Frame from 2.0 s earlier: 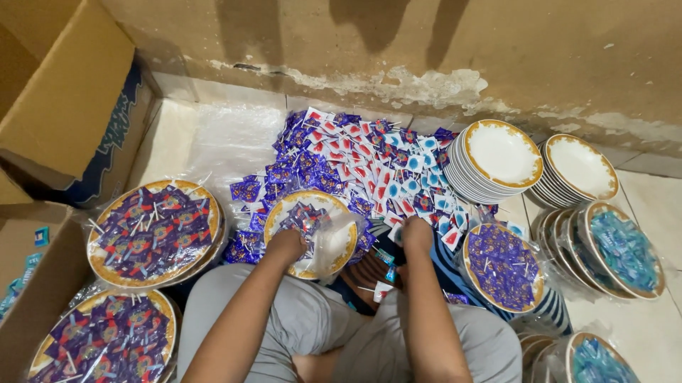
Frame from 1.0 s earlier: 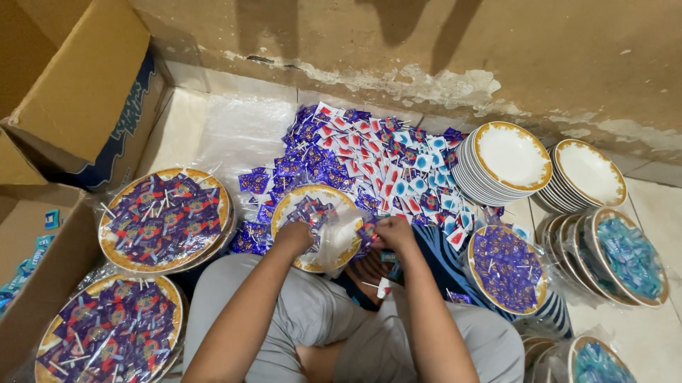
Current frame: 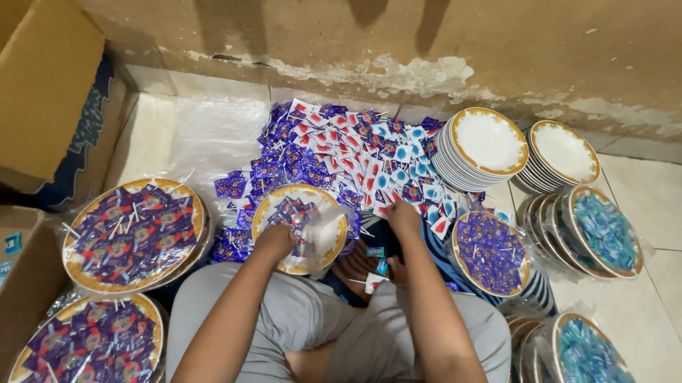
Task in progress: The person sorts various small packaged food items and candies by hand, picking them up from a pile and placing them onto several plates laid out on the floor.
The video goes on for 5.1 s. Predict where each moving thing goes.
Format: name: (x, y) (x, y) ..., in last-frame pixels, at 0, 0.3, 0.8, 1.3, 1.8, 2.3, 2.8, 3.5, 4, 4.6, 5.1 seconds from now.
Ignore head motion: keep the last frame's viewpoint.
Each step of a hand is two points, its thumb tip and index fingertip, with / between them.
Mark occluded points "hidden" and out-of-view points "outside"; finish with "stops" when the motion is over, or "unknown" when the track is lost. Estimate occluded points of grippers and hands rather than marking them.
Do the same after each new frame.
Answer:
purple wrapped lollipop: hidden hidden (382, 227) (312, 244) hidden hidden hidden hidden hidden hidden hidden
right hand: (389, 209)/(389, 212) (428, 216)/(431, 206) (387, 223)/(379, 215) (320, 239)/(319, 241) (354, 218)/(355, 218) (406, 209)/(405, 204) (405, 210)/(408, 207) (383, 237)/(389, 228) (351, 233)/(344, 228) (316, 229)/(316, 230) (371, 196)/(372, 191)

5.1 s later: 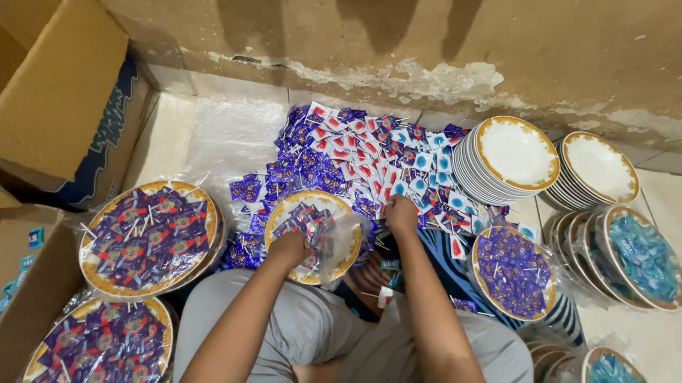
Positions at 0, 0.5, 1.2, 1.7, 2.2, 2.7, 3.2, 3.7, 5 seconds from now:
left hand: (308, 251)/(304, 251) (309, 252)/(304, 252) (283, 230)/(271, 225) (284, 231)/(270, 225) (284, 234)/(270, 226) (280, 236)/(268, 228) (283, 232)/(271, 223) (285, 237)/(271, 226) (282, 240)/(269, 230)
right hand: (388, 205)/(389, 200) (388, 209)/(390, 207) (352, 231)/(356, 228) (332, 239)/(332, 243) (372, 220)/(375, 224) (421, 205)/(419, 186) (414, 209)/(412, 201) (416, 220)/(420, 216) (360, 217)/(363, 221)

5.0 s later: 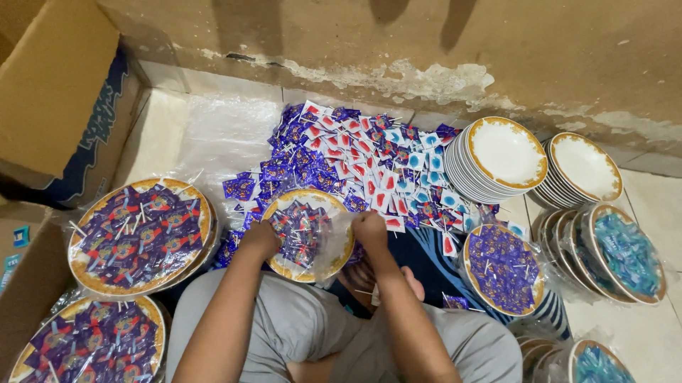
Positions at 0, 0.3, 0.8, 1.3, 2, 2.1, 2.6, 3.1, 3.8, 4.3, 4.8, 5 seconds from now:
purple wrapped lollipop: hidden hidden hidden (378, 233) (335, 239) hidden hidden hidden hidden hidden hidden hidden
right hand: (356, 219)/(360, 223) (412, 204)/(411, 197) (395, 199)/(399, 196) (381, 230)/(387, 222) (343, 228)/(346, 225) (338, 232)/(338, 230) (371, 215)/(364, 219) (405, 213)/(406, 210) (348, 227)/(347, 220) (343, 227)/(345, 222) (400, 208)/(397, 204) (405, 216)/(410, 198)

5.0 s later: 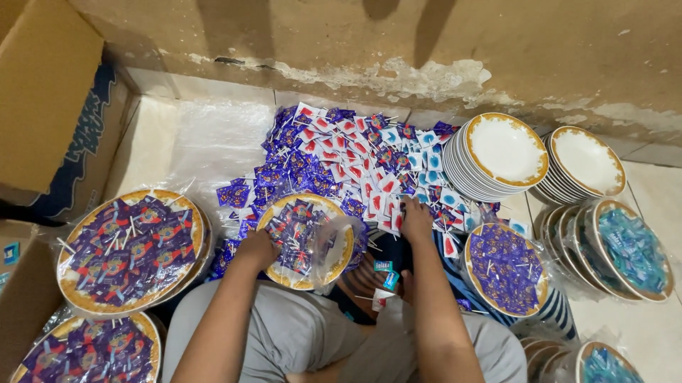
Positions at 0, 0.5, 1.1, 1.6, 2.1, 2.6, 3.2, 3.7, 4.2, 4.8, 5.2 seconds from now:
purple wrapped lollipop: hidden hidden hidden hidden hidden hidden (350, 240) (326, 255) hidden hidden hidden
right hand: (401, 216)/(406, 197) (401, 226)/(406, 214) (374, 246)/(365, 238) (344, 223)/(352, 216) (391, 206)/(392, 205) (399, 219)/(400, 214) (351, 240)/(360, 238) (329, 251)/(330, 246) (406, 211)/(403, 205) (402, 221)/(410, 194) (409, 211)/(409, 193)

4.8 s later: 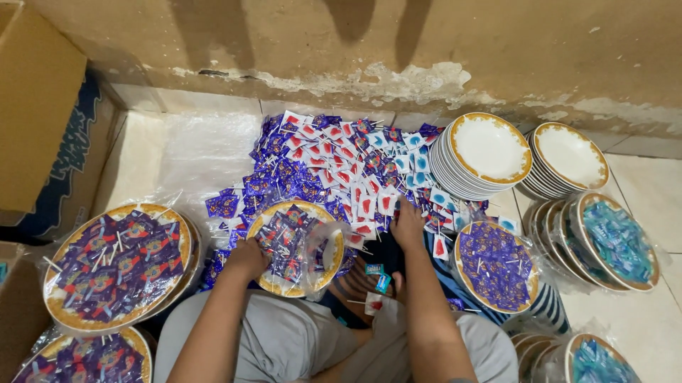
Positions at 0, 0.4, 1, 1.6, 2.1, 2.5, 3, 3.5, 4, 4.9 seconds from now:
purple wrapped lollipop: hidden hidden hidden (387, 226) (326, 256) hidden hidden hidden hidden hidden
right hand: (394, 222)/(401, 195) (400, 212)/(400, 194) (397, 209)/(397, 201) (388, 229)/(388, 217) (319, 262)/(321, 253) (329, 248)/(334, 246) (432, 206)/(441, 188) (428, 202)/(426, 202) (363, 231)/(363, 224) (412, 235)/(409, 221)

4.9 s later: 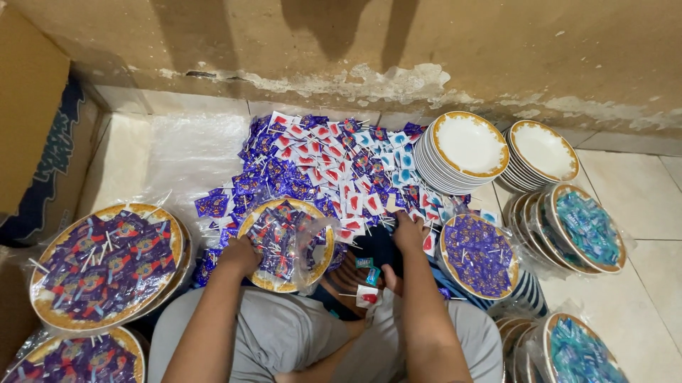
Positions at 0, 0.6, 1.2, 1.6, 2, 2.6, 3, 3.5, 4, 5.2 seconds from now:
purple wrapped lollipop: hidden (345, 234) (330, 234) (320, 242) (317, 248) hidden hidden hidden hidden hidden
purple wrapped lollipop: hidden (378, 247) (378, 247) (378, 247) (378, 247) (356, 236) (338, 245) (313, 257) hidden hidden
right hand: (400, 232)/(398, 218) (367, 240)/(359, 228) (332, 238)/(334, 234) (326, 239)/(328, 237) (326, 235)/(326, 236) (362, 235)/(364, 236) (347, 241)/(353, 245) (315, 251)/(320, 249) (306, 271)/(304, 246) (347, 251)/(342, 253)

